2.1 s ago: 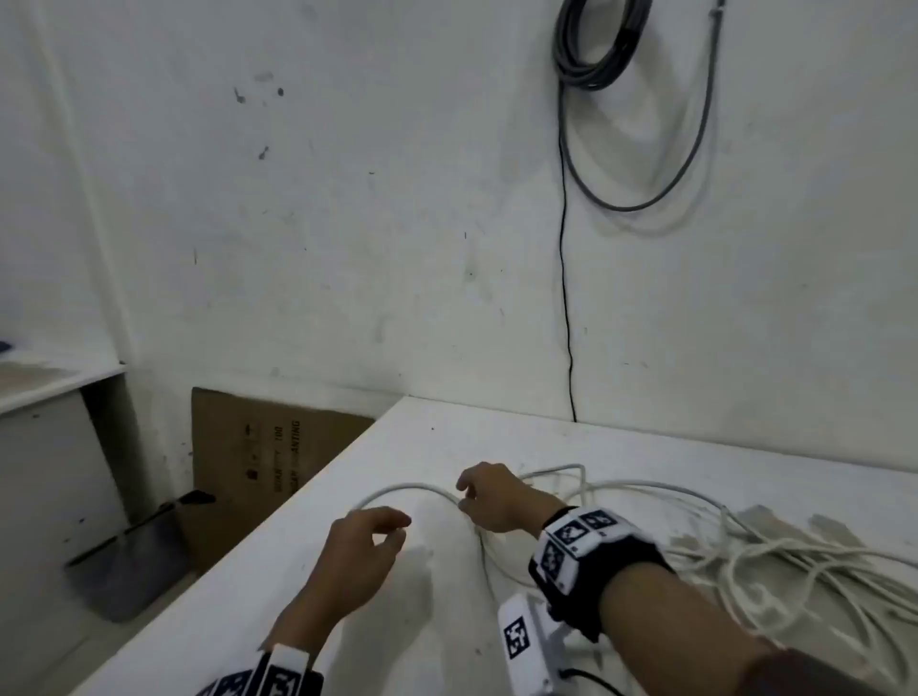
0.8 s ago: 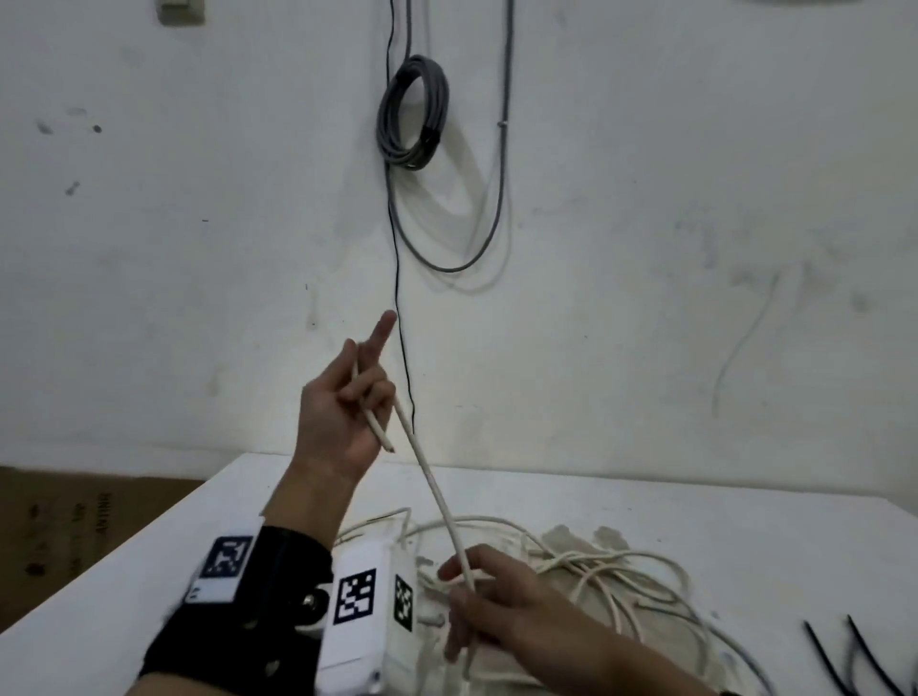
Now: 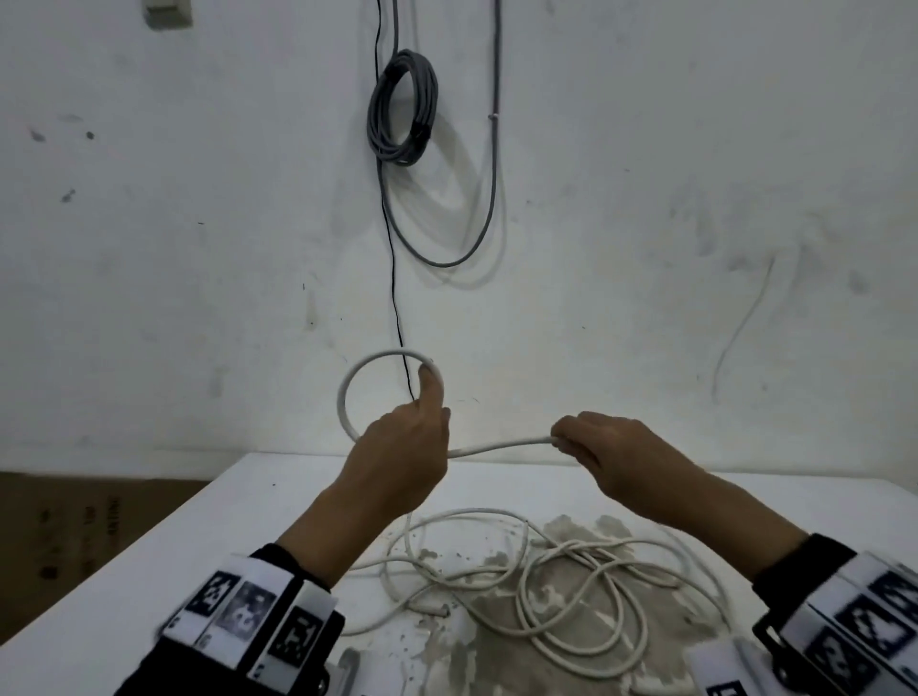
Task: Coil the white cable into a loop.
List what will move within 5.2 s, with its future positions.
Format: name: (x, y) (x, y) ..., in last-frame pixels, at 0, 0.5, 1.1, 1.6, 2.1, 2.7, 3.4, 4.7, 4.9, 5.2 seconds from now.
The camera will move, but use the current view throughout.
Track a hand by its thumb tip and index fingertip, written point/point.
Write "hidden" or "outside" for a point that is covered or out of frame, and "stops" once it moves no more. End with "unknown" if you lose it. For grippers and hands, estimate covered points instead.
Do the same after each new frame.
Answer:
white cable: (466, 452) (502, 426) (502, 405) (501, 408) (512, 393) (515, 384) (437, 338) (517, 411) (501, 428) (455, 416)
left hand: (448, 411)/(434, 363) (467, 409)/(481, 455) (459, 416)/(473, 422) (453, 412)/(486, 417) (472, 407)/(493, 418) (447, 397)/(465, 418) (362, 312)/(388, 304) (489, 428)/(468, 475) (432, 378)/(433, 424) (371, 380)/(383, 405)
right hand: (554, 440)/(554, 443) (516, 401)/(496, 399) (519, 412)/(501, 400) (523, 418)/(500, 406) (541, 397)/(522, 407) (556, 376)/(534, 378) (541, 481)/(507, 471) (547, 398)/(542, 391) (543, 452)/(515, 422) (545, 499)/(523, 476)

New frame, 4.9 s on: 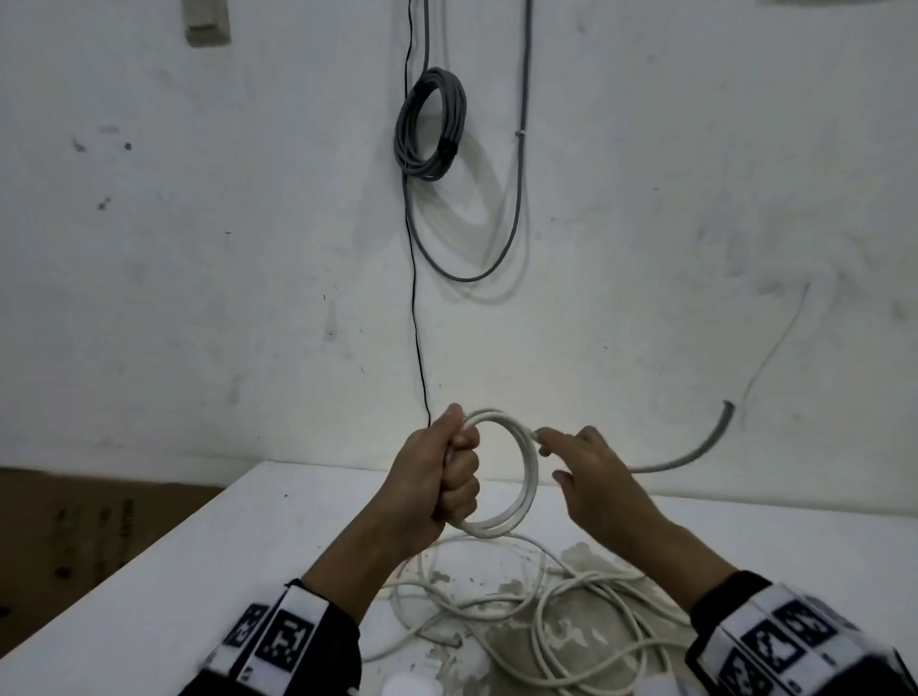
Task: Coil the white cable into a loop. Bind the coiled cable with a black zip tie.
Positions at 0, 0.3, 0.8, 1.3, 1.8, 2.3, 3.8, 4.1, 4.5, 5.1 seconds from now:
white cable: (524, 452) (476, 437) (365, 402) (500, 494) (545, 529) (606, 543) outside outside outside (713, 669)
left hand: (455, 399)/(456, 447) (392, 397)/(404, 425) (397, 387)/(417, 387) (506, 444)/(522, 501) (517, 441)/(549, 490) (564, 467)/(600, 501) (760, 613)/(784, 604) (811, 659)/(850, 663) (804, 650)/(835, 647) (699, 590)/(713, 574)
right hand: (565, 478)/(536, 445) (565, 527)/(544, 502) (532, 506)/(502, 499) (523, 480)/(506, 464) (569, 461)/(549, 453) (649, 499)/(627, 492) (839, 601)/(797, 629) outside outside (864, 576)/(869, 586)

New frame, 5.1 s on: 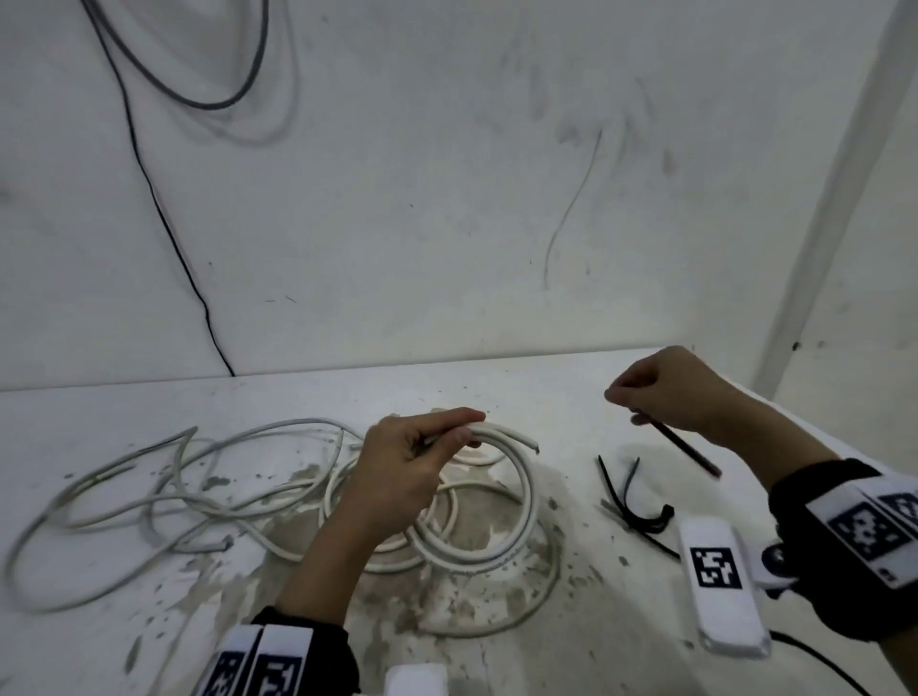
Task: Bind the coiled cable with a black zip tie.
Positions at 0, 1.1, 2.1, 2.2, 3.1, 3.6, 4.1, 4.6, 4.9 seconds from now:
white cable: (473, 498) (438, 452) (431, 456) (424, 443) (412, 428) (416, 428) (419, 429) (430, 425) (424, 422)
black zip tie: (680, 445) (432, 434) (422, 383) (415, 380) (399, 367) (404, 364) (409, 364) (432, 354) (420, 359)
left hand: (464, 429)/(480, 412) (407, 383)/(427, 365) (410, 378)/(431, 367) (396, 373)/(413, 361) (376, 349)/(388, 327) (381, 349)/(391, 323) (386, 348)/(395, 326) (418, 362)/(427, 326) (394, 354)/(401, 324)
right hand: (610, 389)/(613, 397) (439, 393)/(429, 367) (417, 389)/(413, 338) (432, 375)/(430, 328) (403, 348)/(395, 383) (407, 343)/(397, 380) (413, 346)/(402, 379) (432, 334)/(420, 360) (417, 322)/(424, 371)

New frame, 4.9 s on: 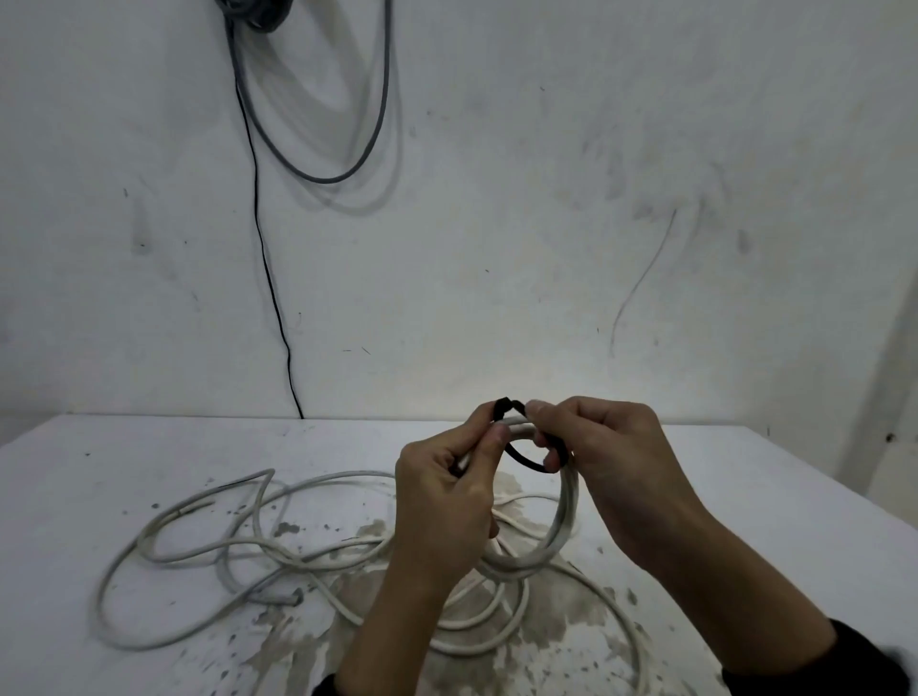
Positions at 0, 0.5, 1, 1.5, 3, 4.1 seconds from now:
white cable: (525, 499) (519, 499) (528, 509) (516, 534) (497, 541) hidden
black zip tie: (528, 435) (524, 435) (538, 445) (528, 472) (476, 421) hidden
left hand: (495, 425)/(508, 397) (493, 423)/(507, 394) (518, 441)/(533, 410) (517, 452)/(541, 431) (476, 451)/(508, 468) unknown
right hand: (525, 397)/(538, 450) (519, 402)/(530, 449) (524, 402)/(530, 453) (516, 423)/(514, 431) (464, 383)/(472, 406) unknown

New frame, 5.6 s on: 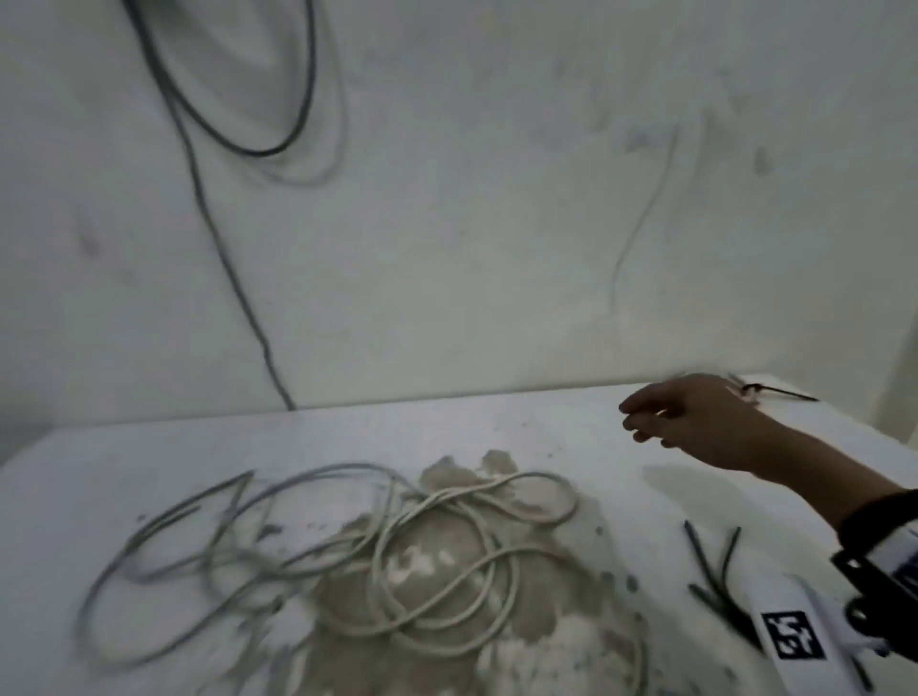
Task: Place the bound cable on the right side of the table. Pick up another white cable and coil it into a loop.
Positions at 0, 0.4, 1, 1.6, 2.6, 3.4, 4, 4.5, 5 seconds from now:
white cable: (265, 552) (265, 552) (212, 530) (234, 211) (118, 400) (213, 350) (337, 310) (239, 392) (226, 439)

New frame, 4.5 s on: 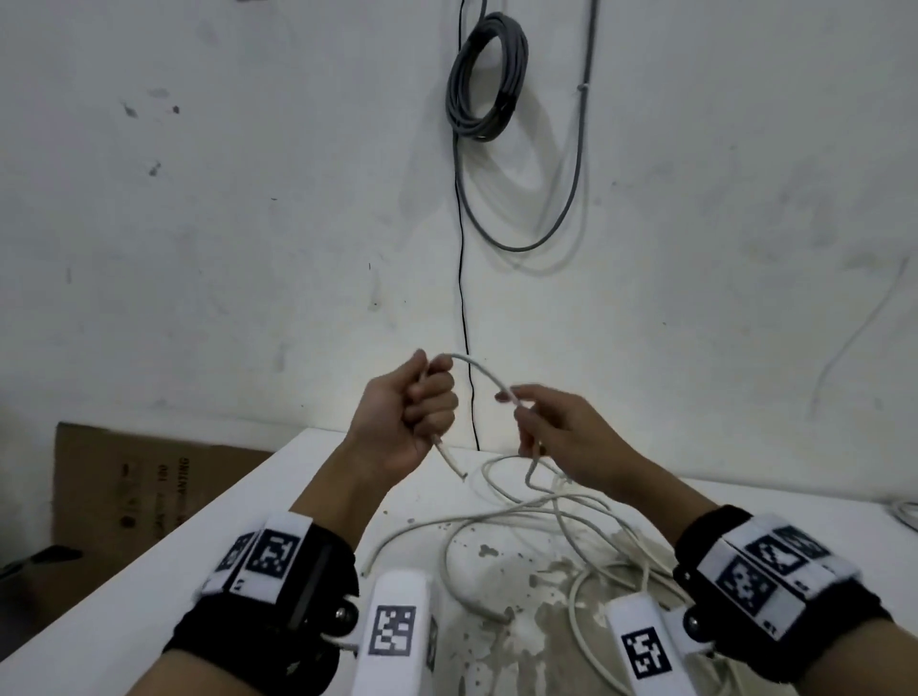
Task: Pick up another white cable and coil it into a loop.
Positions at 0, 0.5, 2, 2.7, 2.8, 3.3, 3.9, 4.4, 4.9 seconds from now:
white cable: (528, 431) (499, 463) (528, 379) (496, 444) (503, 440) (523, 390) (503, 407) (484, 408) (489, 468)
left hand: (430, 351)/(442, 367) (407, 325)/(403, 309) (351, 436)/(344, 440) (485, 416)/(466, 436) (483, 391)/(466, 414) (472, 378)/(469, 396) (462, 357)/(460, 377) (407, 334)/(423, 328) (470, 392)/(460, 374)
right hand: (516, 406)/(497, 406) (547, 489)/(527, 492) (678, 344)/(660, 343) (564, 434)/(513, 400) (531, 454)/(500, 423) (546, 411)/(536, 414) (532, 473)/(518, 455) (560, 499)/(548, 470) (601, 530)/(543, 478)

